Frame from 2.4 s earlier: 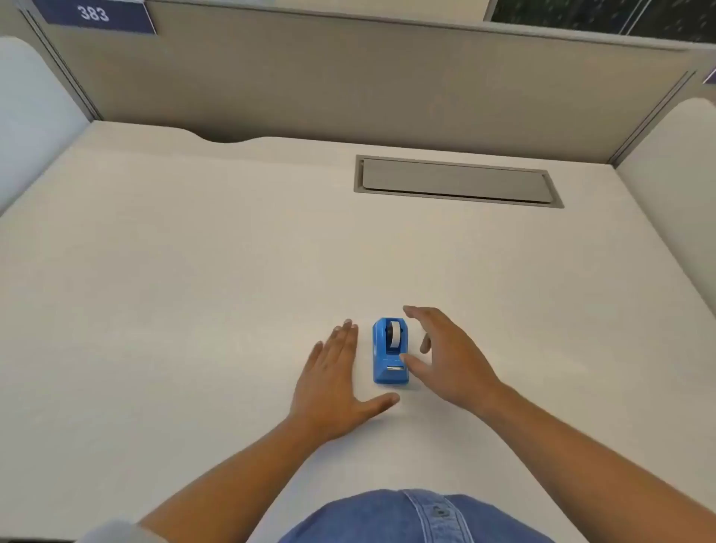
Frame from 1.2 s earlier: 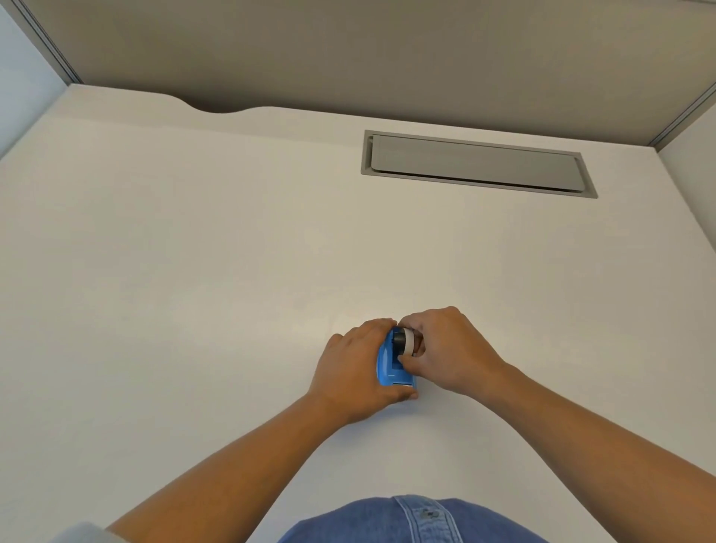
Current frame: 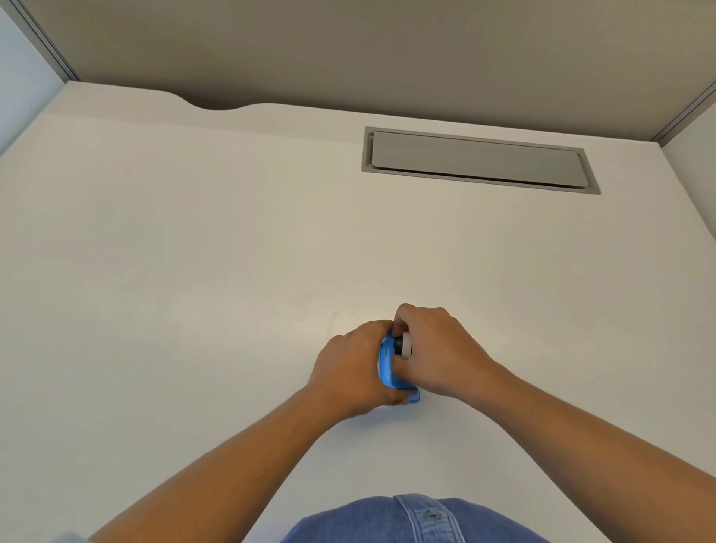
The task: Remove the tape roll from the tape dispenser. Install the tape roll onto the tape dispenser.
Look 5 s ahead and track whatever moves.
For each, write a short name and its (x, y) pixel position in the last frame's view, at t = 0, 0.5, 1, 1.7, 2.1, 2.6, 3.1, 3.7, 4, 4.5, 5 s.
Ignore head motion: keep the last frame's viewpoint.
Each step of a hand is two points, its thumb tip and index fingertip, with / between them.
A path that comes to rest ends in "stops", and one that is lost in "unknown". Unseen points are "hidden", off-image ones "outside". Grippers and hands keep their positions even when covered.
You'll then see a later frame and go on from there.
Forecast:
whitish tape roll: (406, 344) (407, 345) (406, 344) (403, 342) (409, 339) (415, 345) (438, 395) (451, 413) (468, 397) (480, 386) (477, 379)
black tape spool: (399, 344) (399, 344) (399, 346) (400, 343) (402, 341) (407, 346) (428, 389) (432, 414) (426, 415) (428, 428) (419, 428)
left hand: (415, 396)/(398, 334) (415, 395)/(397, 337) (411, 395)/(394, 342) (414, 396)/(394, 339) (410, 397)/(392, 338) (410, 403)/(397, 338) (429, 395)/(427, 373) (426, 418)/(431, 398) (424, 423)/(421, 401) (424, 437)/(423, 411) (419, 438)/(414, 413)
right hand: (395, 357)/(397, 335) (395, 358)/(397, 340) (401, 353)/(402, 346) (402, 352)/(407, 341) (396, 357)/(405, 342) (404, 361)/(417, 351) (422, 413)/(426, 397) (439, 438)/(433, 394) (456, 417)/(468, 373) (467, 398)/(481, 375) (457, 384)/(479, 348)

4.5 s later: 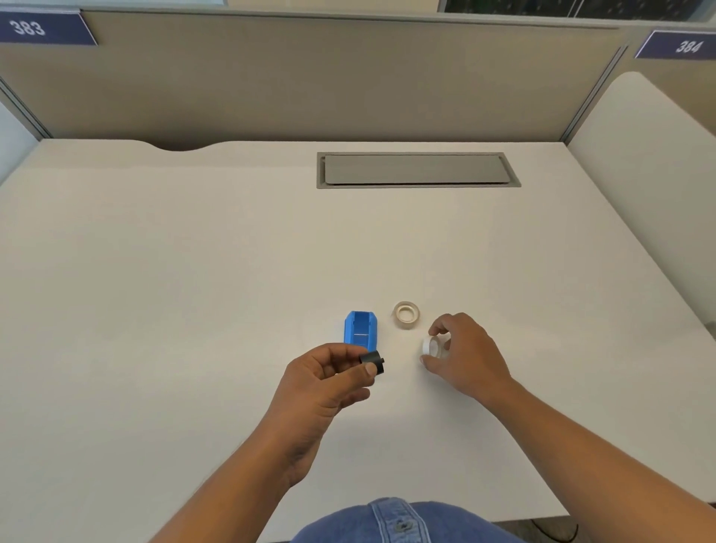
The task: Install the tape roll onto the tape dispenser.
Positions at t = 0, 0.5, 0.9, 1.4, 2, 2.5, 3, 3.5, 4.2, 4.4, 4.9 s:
whitish tape roll: (406, 315) (406, 315) (405, 315) (404, 315) (374, 373) (357, 371) (361, 372) (358, 378) (363, 356) (364, 338) (364, 318)
black tape spool: (374, 363) (366, 363) (357, 366) (346, 366) (343, 366) (345, 369) (358, 371) (359, 378) (366, 356) (365, 337) (366, 318)
left hand: (371, 370)/(371, 354) (367, 371)/(363, 356) (357, 376)/(356, 360) (347, 375)/(346, 359) (342, 374)/(338, 354) (350, 382)/(348, 356) (346, 380)/(354, 368) (352, 382)/(359, 383) (358, 355)/(361, 357) (345, 347)/(358, 332) (358, 363)/(356, 286)
right hand: (422, 359)/(432, 338) (413, 349)/(429, 318) (404, 330)/(399, 294) (396, 327)/(396, 306) (373, 385)/(363, 359) (355, 394)/(355, 343) (358, 396)/(364, 356) (358, 403)/(363, 367) (377, 371)/(365, 348) (377, 352)/(366, 330) (375, 330)/(368, 311)

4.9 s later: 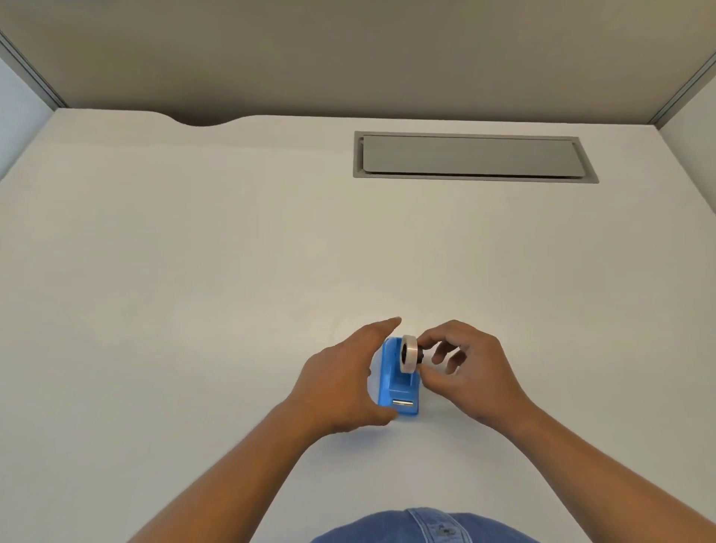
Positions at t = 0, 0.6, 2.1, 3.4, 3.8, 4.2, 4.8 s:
left hand: (401, 413)/(403, 318) (412, 396)/(396, 323) (410, 367)/(403, 330) (409, 364)/(403, 327) (407, 364)/(403, 328) (404, 365)/(401, 330) (416, 399)/(396, 329)
right hand: (422, 370)/(416, 348) (415, 369)/(409, 347) (411, 361)/(413, 353) (412, 362)/(400, 343) (411, 365)/(400, 347) (411, 355)/(407, 359) (410, 361)/(401, 348)

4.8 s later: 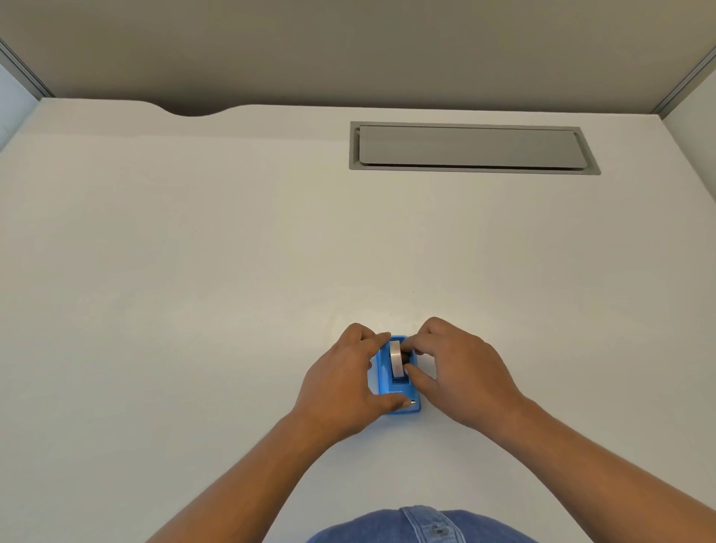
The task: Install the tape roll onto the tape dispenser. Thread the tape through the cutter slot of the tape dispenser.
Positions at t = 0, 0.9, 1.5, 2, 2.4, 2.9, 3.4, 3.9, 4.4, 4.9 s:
left hand: (413, 397)/(392, 326) (418, 391)/(401, 340) (405, 411)/(396, 343) (405, 411)/(394, 345) (411, 414)/(392, 342) (406, 410)/(389, 335) stops
right hand: (406, 359)/(398, 345) (395, 352)/(394, 349) (402, 357)/(407, 366) (411, 387)/(412, 393) (407, 421)/(413, 417) (408, 433)/(409, 425) (404, 415)/(400, 388) (408, 389)/(405, 392) (406, 421)/(407, 421) (414, 427)/(415, 421)

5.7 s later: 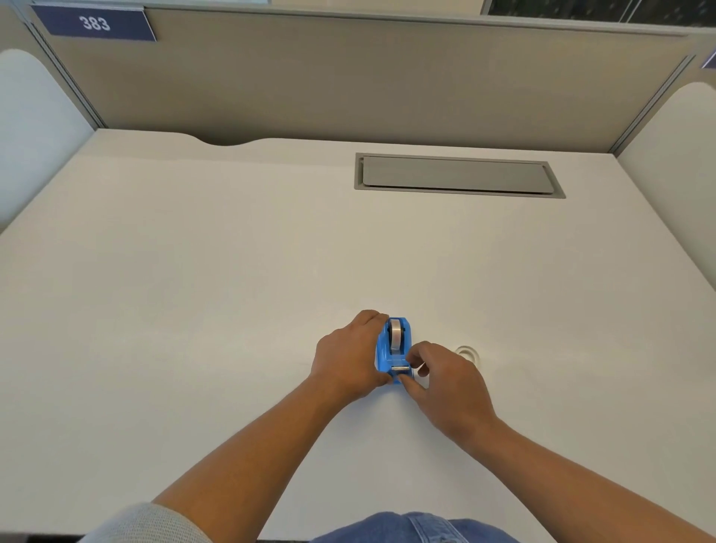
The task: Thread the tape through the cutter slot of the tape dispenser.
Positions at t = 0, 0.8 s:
left hand: (400, 372)/(389, 318) (363, 366)/(354, 333)
right hand: (401, 375)/(408, 361) (424, 387)/(421, 357)

